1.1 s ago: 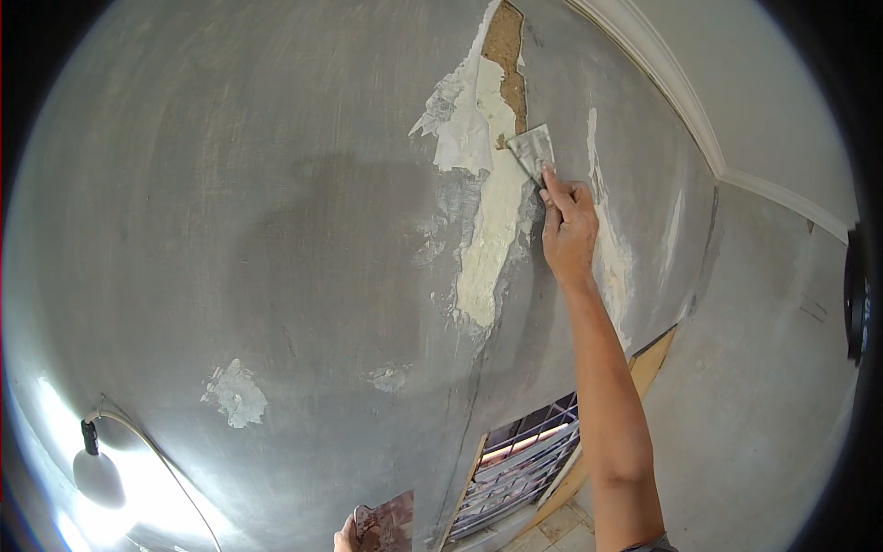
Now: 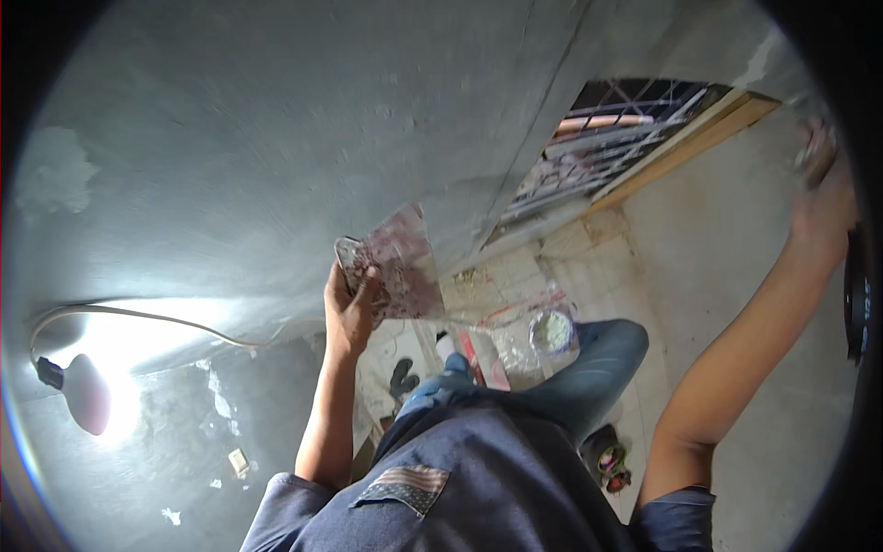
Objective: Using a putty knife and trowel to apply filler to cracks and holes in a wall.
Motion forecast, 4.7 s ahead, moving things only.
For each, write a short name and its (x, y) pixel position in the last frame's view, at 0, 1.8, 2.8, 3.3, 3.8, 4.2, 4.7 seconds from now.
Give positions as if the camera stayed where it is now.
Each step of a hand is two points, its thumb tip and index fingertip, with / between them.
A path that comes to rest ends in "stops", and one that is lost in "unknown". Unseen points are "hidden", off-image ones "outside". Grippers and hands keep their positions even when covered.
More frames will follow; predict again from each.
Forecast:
narrow metal putty knife: hidden (575, 325) (585, 282) (586, 244) (566, 238) (589, 257) (568, 295)
wide red-stained trowel: (396, 266) (495, 371) (508, 362) stops
purple-rimmed filler tub: (552, 333) (552, 333) (537, 282) (537, 255) (542, 265) (560, 261) (563, 257)
left hand: (373, 268)/(370, 258) (483, 370)/(473, 357) (514, 286)/(513, 270) (517, 225)/(515, 215) (528, 233)/(530, 216) (553, 229)/(545, 212) (555, 235)/(551, 212)

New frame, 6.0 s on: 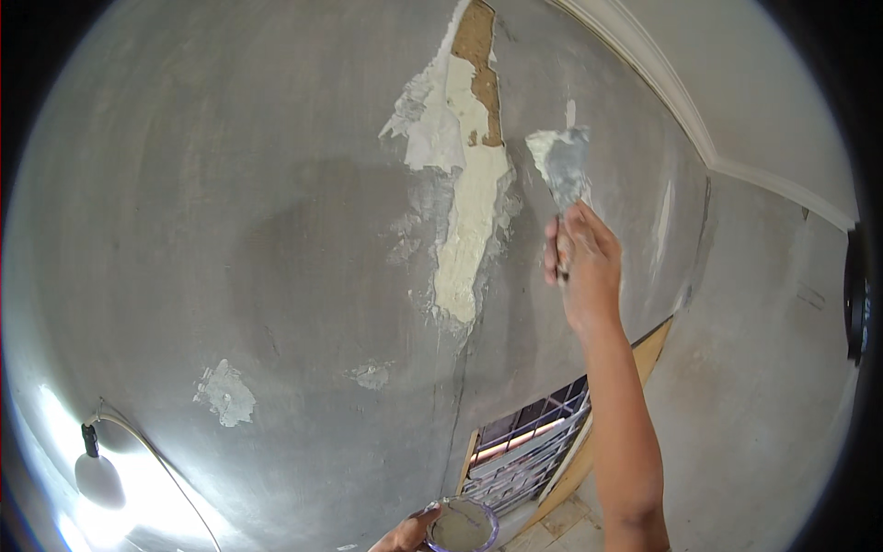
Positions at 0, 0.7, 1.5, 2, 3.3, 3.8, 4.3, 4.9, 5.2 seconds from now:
narrow metal putty knife: (563, 168) (530, 185) (526, 174) (512, 129) (501, 414) (470, 498) (461, 503) (473, 504) (484, 502)
purple-rimmed filler tub: (461, 527) (448, 522) (444, 526) (445, 531) (438, 510) (438, 522) (443, 531) (447, 528) (453, 528)
left hand: (437, 506)/(448, 512) (420, 509)/(432, 517) (418, 511)/(430, 518) (417, 512)/(432, 519) (403, 489)/(423, 490) (412, 497)/(422, 497) (423, 514)/(429, 504) (432, 515)/(435, 502) (438, 518)/(438, 499)
right hand: (571, 216)/(555, 223) (557, 229)/(539, 193) (558, 223)/(535, 186) (547, 181)/(528, 142) (526, 435)/(518, 426) (502, 504)/(499, 498) (495, 506)/(489, 500) (505, 510)/(501, 504) (514, 512)/(511, 508)

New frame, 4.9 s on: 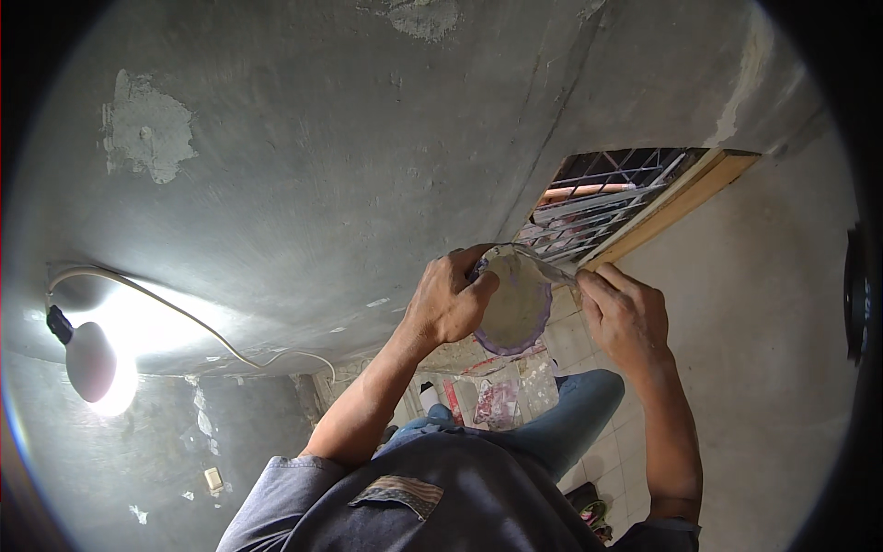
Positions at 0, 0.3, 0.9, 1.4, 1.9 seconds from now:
narrow metal putty knife: (550, 270) (566, 271) (567, 308) (541, 334) (541, 313)
purple-rimmed filler tub: (509, 299) (517, 300) (526, 291) (530, 298) (506, 293)
left hand: (493, 279)/(495, 254) (501, 283)/(500, 251) (510, 286)/(517, 240) (515, 290)/(517, 248) (479, 252)/(482, 261)
right hand: (592, 293)/(588, 282) (601, 298)/(600, 291) (590, 326)/(592, 329) (557, 347)/(558, 353) (563, 334)/(547, 348)

